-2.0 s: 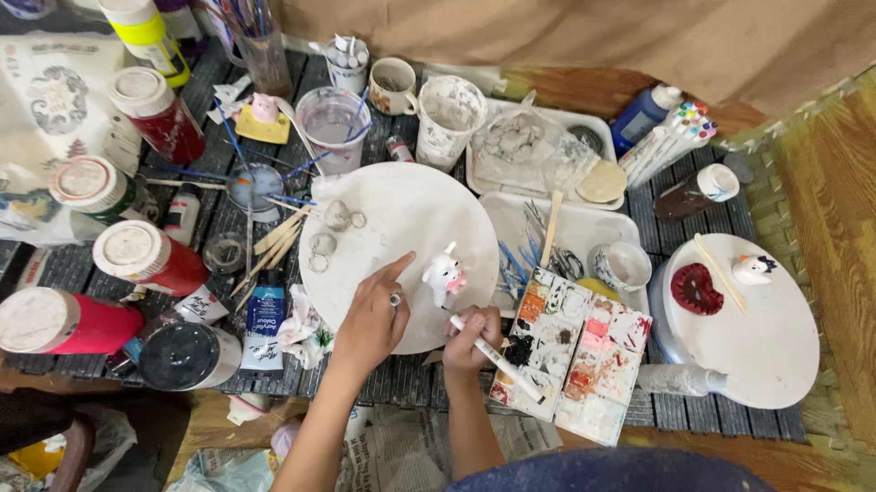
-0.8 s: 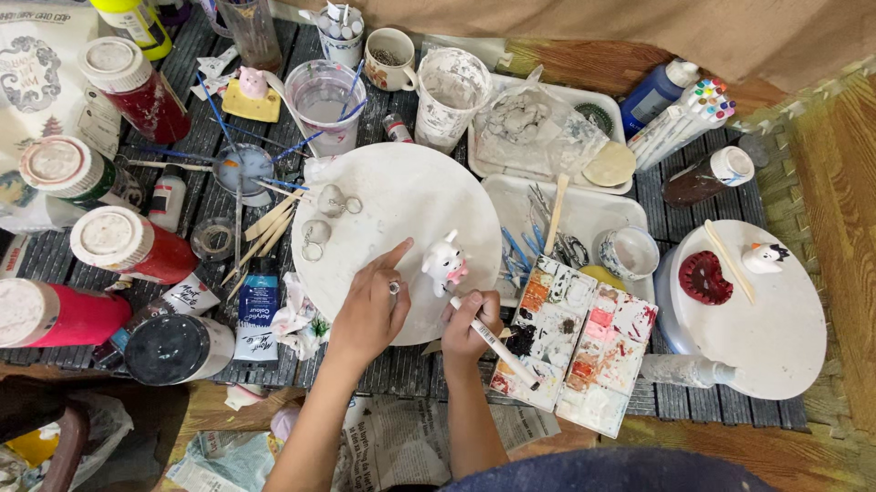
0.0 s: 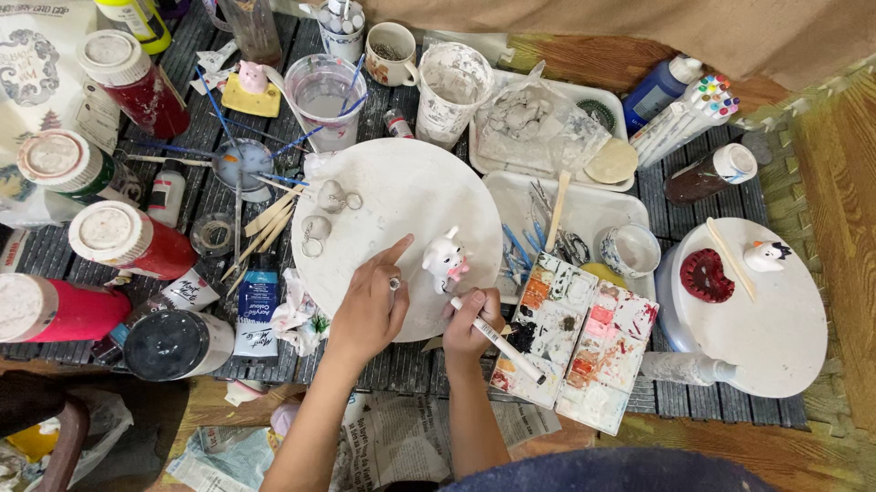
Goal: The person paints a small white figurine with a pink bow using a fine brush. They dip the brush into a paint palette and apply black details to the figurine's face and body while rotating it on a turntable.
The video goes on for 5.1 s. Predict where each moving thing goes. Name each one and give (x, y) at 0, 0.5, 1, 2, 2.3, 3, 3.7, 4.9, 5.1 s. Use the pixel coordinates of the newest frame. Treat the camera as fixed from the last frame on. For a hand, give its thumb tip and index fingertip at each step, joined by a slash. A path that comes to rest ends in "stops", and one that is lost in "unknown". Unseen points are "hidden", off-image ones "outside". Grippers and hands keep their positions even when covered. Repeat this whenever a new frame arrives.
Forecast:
white paint marker: (498, 340) (496, 339) (486, 342) (494, 336) (484, 333) (486, 329) (515, 345) (500, 354) (508, 324)
white cow figurine with pink bow: (446, 260) (446, 260) (446, 260) (450, 246) (449, 245) (449, 245) (446, 252) (442, 261) (449, 237)
small marker cap: (394, 283) (395, 283) (395, 282) (413, 286) (412, 287) (414, 287) (400, 284) (393, 371) (408, 358)
left hand: (404, 287)/(395, 275) (404, 289)/(395, 275) (404, 286)/(394, 275) (415, 297)/(412, 277) (415, 298)/(412, 279) (415, 298)/(413, 278) (402, 293)/(398, 279) (402, 360)/(392, 363) (416, 348)/(403, 351)
right hand: (478, 290)/(465, 304) (474, 289)/(462, 304) (463, 290)/(455, 305) (478, 282)/(473, 290) (473, 280)/(468, 289) (473, 278)/(464, 290) (510, 296)/(493, 298) (475, 300)/(477, 300) (486, 276)/(480, 284)

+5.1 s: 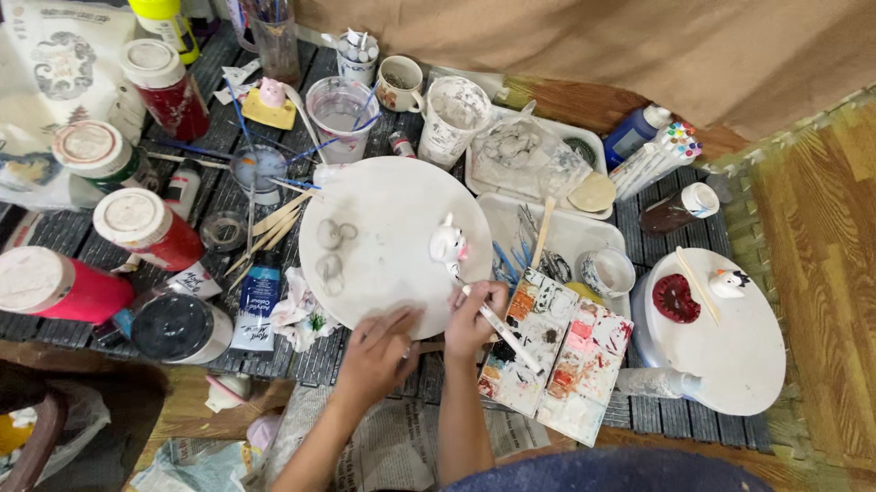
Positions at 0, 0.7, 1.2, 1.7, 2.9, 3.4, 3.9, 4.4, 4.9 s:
white paint marker: (500, 327) (497, 311) (497, 308) (500, 309) (484, 344) (481, 343) (471, 332) (499, 334) (464, 340)
white cow figurine with pink bow: (449, 245) (451, 238) (452, 238) (452, 238) (395, 275) (397, 276) (397, 276) (419, 271) (439, 258)
small marker cap: (407, 353) hidden hidden hidden (352, 346) (276, 332) (283, 335) (374, 353) (367, 354)
left hand: (414, 344)/(403, 345) (424, 342)/(413, 349) (421, 342)/(411, 348) (421, 342)/(412, 348) (393, 340)/(370, 349) (301, 326)/(276, 318) (304, 328)/(281, 315) (395, 349)/(379, 345) (383, 345)/(371, 346)
right hand: (481, 282)/(475, 290) (475, 264)/(473, 274) (475, 265)/(472, 275) (480, 269)/(476, 278) (469, 322)/(459, 345) (450, 317)/(438, 334) (436, 300)/(429, 308) (480, 295)/(475, 294) (445, 291)/(449, 295)

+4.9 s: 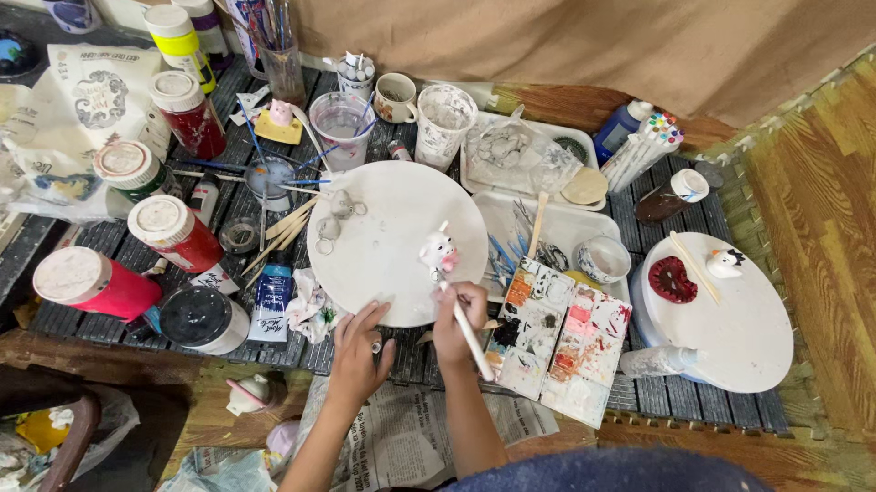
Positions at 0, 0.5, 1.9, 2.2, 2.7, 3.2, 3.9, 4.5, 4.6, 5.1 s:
white paint marker: (467, 332) (444, 323) (447, 325) (448, 324) (450, 324) (447, 322) (459, 322) (450, 321) stops
right hand: (447, 286)/(450, 289) (429, 280)/(440, 287) (434, 280)/(441, 284) (435, 280)/(441, 284) (435, 281)/(441, 284) (432, 280)/(440, 285) (446, 281)/(449, 278) (438, 278)/(446, 275) stops

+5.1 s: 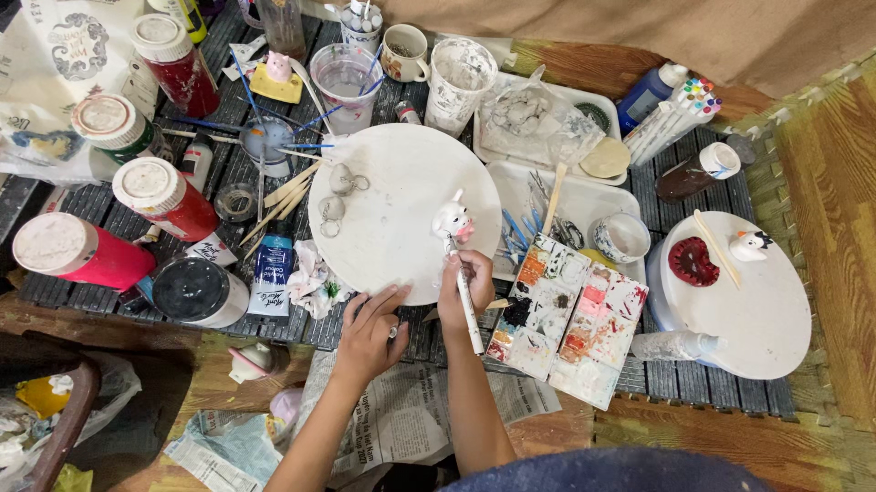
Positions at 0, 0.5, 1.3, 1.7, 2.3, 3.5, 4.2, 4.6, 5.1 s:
white paint marker: (465, 301) (464, 300) (464, 301) (484, 301) (470, 270) (469, 264) stops
white cow figurine with pink bow: (453, 221) (453, 221) (453, 221) (452, 214) (460, 191) stops
small marker cap: (393, 332) (392, 333) (392, 332) (408, 335) (406, 321) stops
left hand: (402, 321)/(394, 322) (402, 322)/(392, 324) (401, 322)/(392, 323) (421, 326)/(409, 329) (413, 311)/(407, 311) stops
right hand: (453, 256)/(462, 254) (451, 258)/(460, 255) (451, 259)/(458, 257) (467, 255)/(475, 255) (458, 233)/(471, 231) stops

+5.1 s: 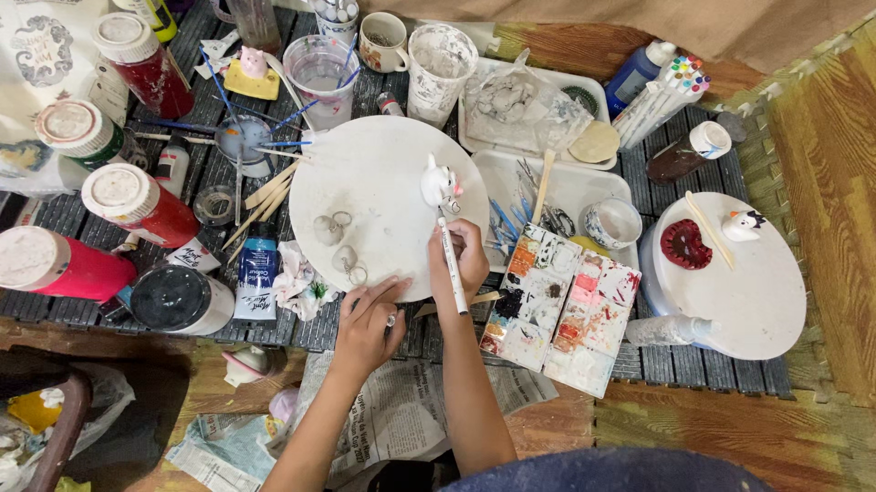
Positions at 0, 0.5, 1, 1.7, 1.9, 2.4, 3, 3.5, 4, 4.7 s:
white paint marker: (452, 262) (455, 261) (457, 261) (455, 260) (465, 268) (541, 313) (519, 296) (513, 244) (506, 228) (496, 239)
white cow figurine with pink bow: (441, 186) (441, 186) (441, 186) (441, 186) (442, 187) (419, 236) (401, 239) (396, 244) (385, 239) (386, 241)
small marker cap: (390, 320) (391, 320) (390, 319) (390, 319) (385, 317) (356, 328) (337, 332) (362, 338) (344, 324) (364, 323)
left hand: (398, 310)/(391, 315) (398, 309)/(391, 313) (398, 308)/(391, 313) (398, 309)/(390, 312) (393, 309)/(385, 312) (372, 315)/(362, 316) (350, 311)/(341, 318) (375, 320)/(365, 325) (358, 310)/(352, 316) (373, 309)/(367, 313)
right hand: (437, 230)/(449, 226) (440, 228)/(453, 226) (445, 226)/(456, 225) (441, 227)/(452, 226) (447, 233)/(455, 232) (520, 271)/(519, 265) (492, 268)/(484, 270) (481, 215)/(465, 222) (469, 200)/(462, 212) (471, 206)/(454, 214)

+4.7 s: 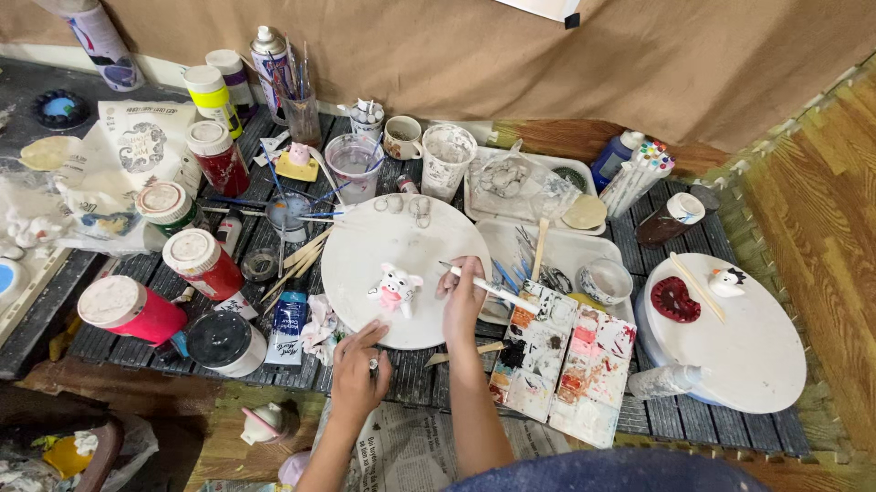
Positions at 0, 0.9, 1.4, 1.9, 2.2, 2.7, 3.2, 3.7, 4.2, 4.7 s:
white paint marker: (493, 288) (483, 304) (479, 305) (480, 303) (481, 300) stops
right hand: (470, 260)/(455, 266) (453, 272)/(446, 282) stops

